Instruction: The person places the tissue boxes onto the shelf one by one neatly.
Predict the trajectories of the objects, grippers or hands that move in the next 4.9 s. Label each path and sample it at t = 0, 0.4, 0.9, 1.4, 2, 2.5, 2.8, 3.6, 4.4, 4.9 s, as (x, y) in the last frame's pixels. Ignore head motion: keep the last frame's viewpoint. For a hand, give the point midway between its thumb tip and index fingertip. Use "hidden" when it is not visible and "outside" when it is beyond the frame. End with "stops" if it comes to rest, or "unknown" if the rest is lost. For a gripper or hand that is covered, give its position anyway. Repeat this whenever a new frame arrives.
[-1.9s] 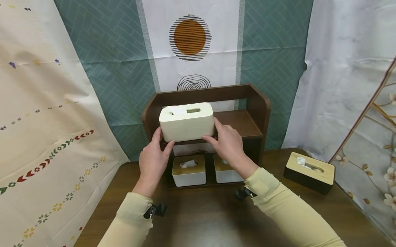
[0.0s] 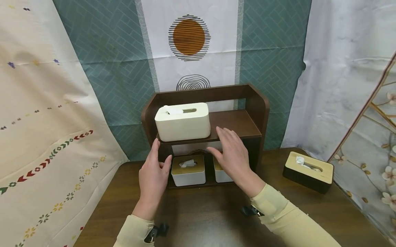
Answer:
left hand: (163, 148) (178, 158) (200, 167) (220, 172) (239, 178) (252, 179) (259, 179) (276, 181) (286, 178) (288, 175)
right hand: (211, 139) (219, 152) (235, 165) (253, 172) (272, 179) (288, 180) (298, 180) (311, 179) (314, 176) (315, 178)

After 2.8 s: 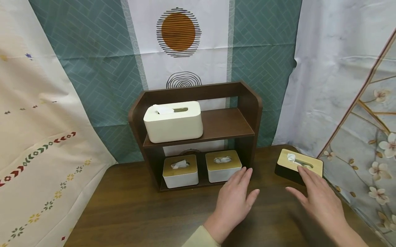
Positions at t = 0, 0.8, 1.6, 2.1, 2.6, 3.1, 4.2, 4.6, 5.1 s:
black tissue box with wooden lid: (299, 168) (299, 168) (299, 168) (299, 169) (299, 169) (298, 171) (298, 183) (295, 186) (294, 189)
left hand: (253, 179) (270, 180) (279, 176) (281, 174) unknown
right hand: (291, 178) (303, 177) (305, 174) (306, 175) (306, 175) (307, 178) (307, 192) stops

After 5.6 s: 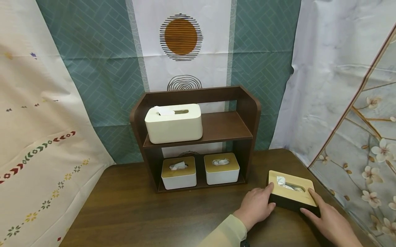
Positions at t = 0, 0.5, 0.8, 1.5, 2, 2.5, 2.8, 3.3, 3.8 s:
black tissue box with wooden lid: (292, 191) (292, 191) (292, 192) (292, 193) (291, 188) (289, 179) (286, 173) (274, 165) (257, 156)
left hand: (274, 195) (273, 197) (273, 196) (275, 194) (274, 193) (266, 185) (260, 181) (248, 175) (231, 168)
right hand: (305, 198) (305, 199) (306, 200) (306, 200) (306, 195) (304, 190) (301, 187) (288, 178) (272, 167)

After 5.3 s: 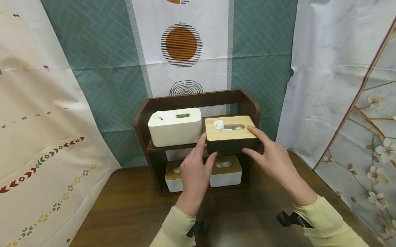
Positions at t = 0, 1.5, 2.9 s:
black tissue box with wooden lid: (231, 134) (229, 130) (227, 126)

